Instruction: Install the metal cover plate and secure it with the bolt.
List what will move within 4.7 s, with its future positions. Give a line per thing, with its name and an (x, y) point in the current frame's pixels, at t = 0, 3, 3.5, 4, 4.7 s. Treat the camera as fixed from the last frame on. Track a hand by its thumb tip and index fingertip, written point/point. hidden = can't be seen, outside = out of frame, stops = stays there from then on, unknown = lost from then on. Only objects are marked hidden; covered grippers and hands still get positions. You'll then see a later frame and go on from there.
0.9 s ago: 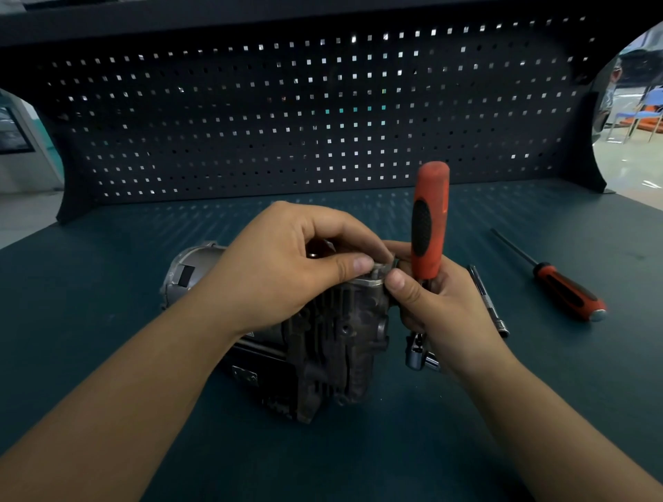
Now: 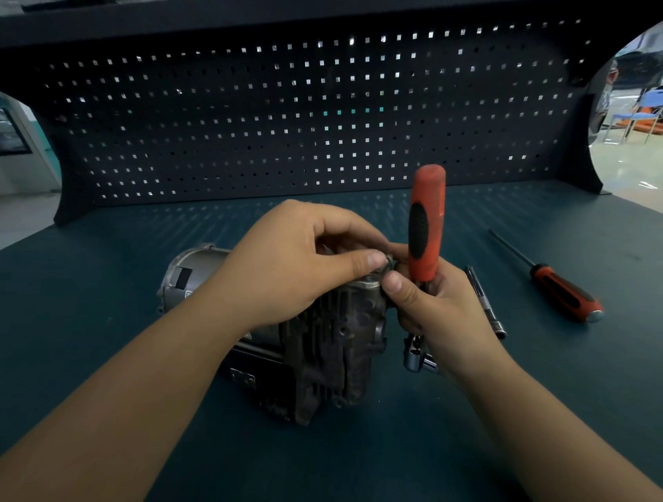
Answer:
ratchet wrench with red and black handle: (423, 269) hidden hidden (402, 255) (418, 281)
short steel bolt: (388, 263) hidden hidden (329, 312) (333, 319)
metal cover plate: (350, 277) hidden hidden (341, 296) (340, 296)

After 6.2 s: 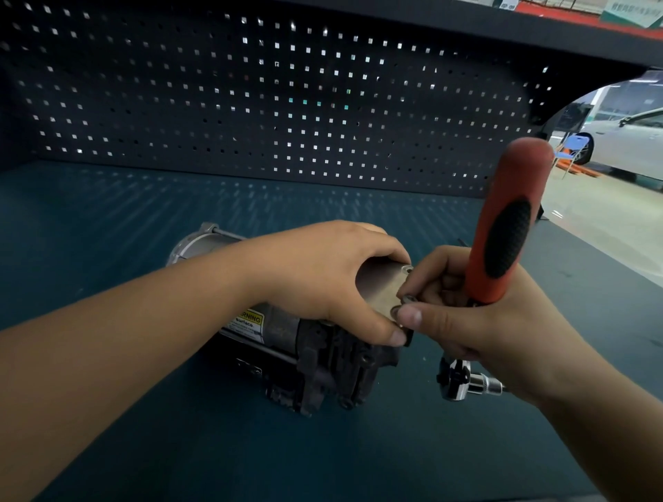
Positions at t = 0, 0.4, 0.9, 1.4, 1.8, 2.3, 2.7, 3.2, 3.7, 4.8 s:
ratchet wrench with red and black handle: (488, 285) (508, 279) (495, 281) (480, 285) (479, 286) (476, 287) (474, 293) (483, 291) (494, 283) (524, 216)
left hand: (410, 342)/(421, 283) (407, 340)/(420, 275) (408, 339)/(420, 278) (410, 344)/(420, 281) (408, 344)/(419, 285) (409, 343)/(421, 280) (408, 344)/(423, 277) (407, 342)/(419, 278) (408, 341)/(411, 274) (409, 346)/(436, 269)
right hand: (400, 331)/(404, 309) (418, 315)/(404, 294) (405, 335)/(395, 307) (391, 336)/(406, 316) (403, 332)/(400, 307) (390, 326)/(394, 317) (380, 337)/(379, 308) (399, 322)/(388, 313) (419, 283)/(387, 263) (554, 180)/(563, 198)

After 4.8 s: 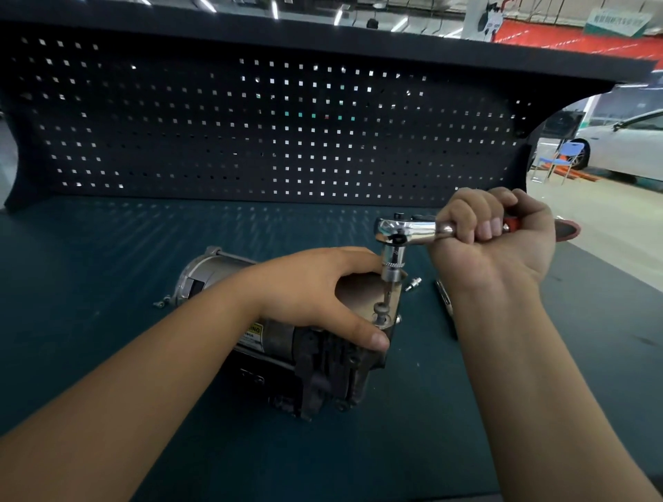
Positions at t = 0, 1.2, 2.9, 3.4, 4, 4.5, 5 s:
ratchet wrench with red and black handle: (482, 228) (511, 234) (519, 372) (580, 344) (640, 317) (507, 257) (589, 407)
short steel bolt: (381, 313) (381, 313) (394, 322) (392, 336) (389, 354) (385, 322) (396, 375)
left hand: (388, 345)/(414, 278) (394, 275)/(410, 265) (454, 262)/(415, 306) (420, 312)/(402, 324) (413, 287)/(417, 285) (408, 284)/(415, 286) (418, 305)/(409, 296)
right hand: (504, 197)/(509, 212) (535, 195)/(536, 211) (451, 257)/(412, 329) unknown

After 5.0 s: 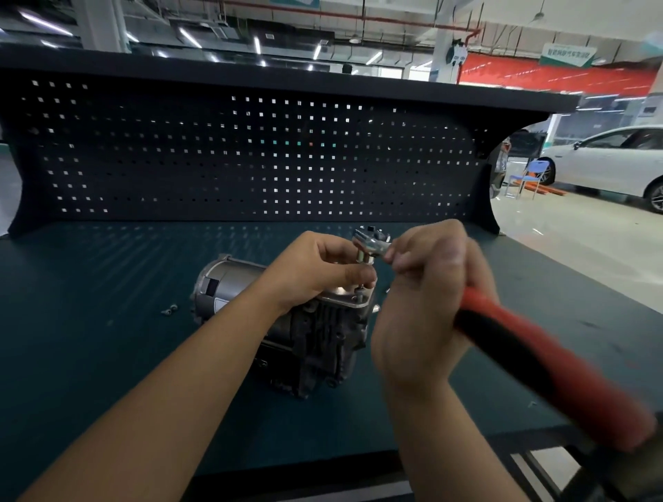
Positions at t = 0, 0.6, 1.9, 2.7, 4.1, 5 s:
ratchet wrench with red and black handle: (461, 305) (433, 247) (488, 274) (503, 261) (515, 237) (469, 250)
left hand: (383, 280)/(378, 276) (378, 264)/(383, 275) (372, 269)/(377, 279) (373, 272)/(375, 278) (368, 300)/(366, 291) (382, 303)/(383, 293)
right hand: (436, 236)/(400, 278) (452, 214)/(449, 232) (487, 203)/(445, 253) (503, 188)/(458, 240) (563, 180)/(504, 221) (439, 212)/(437, 262)

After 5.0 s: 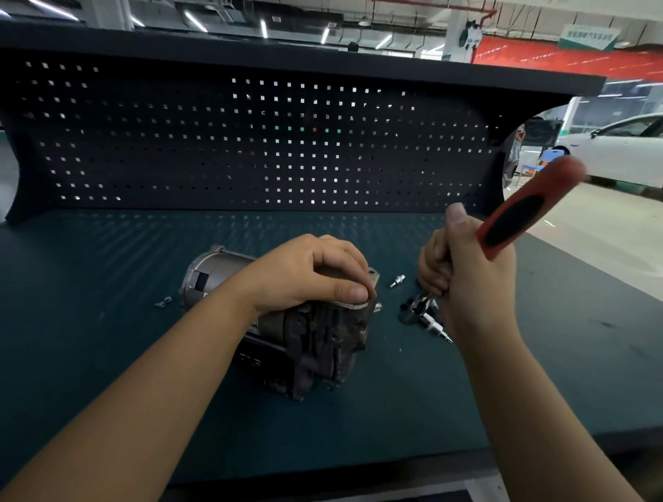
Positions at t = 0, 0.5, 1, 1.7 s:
ratchet wrench with red and black handle: (485, 246) (476, 257) (460, 255) (415, 285)
left hand: (383, 305)/(385, 294) (371, 288)/(389, 295) (376, 288)/(390, 287) (358, 288)/(369, 286)
right hand: (451, 203)/(447, 259) (432, 213)/(438, 272) (426, 223)/(427, 275) (348, 306)/(366, 297)

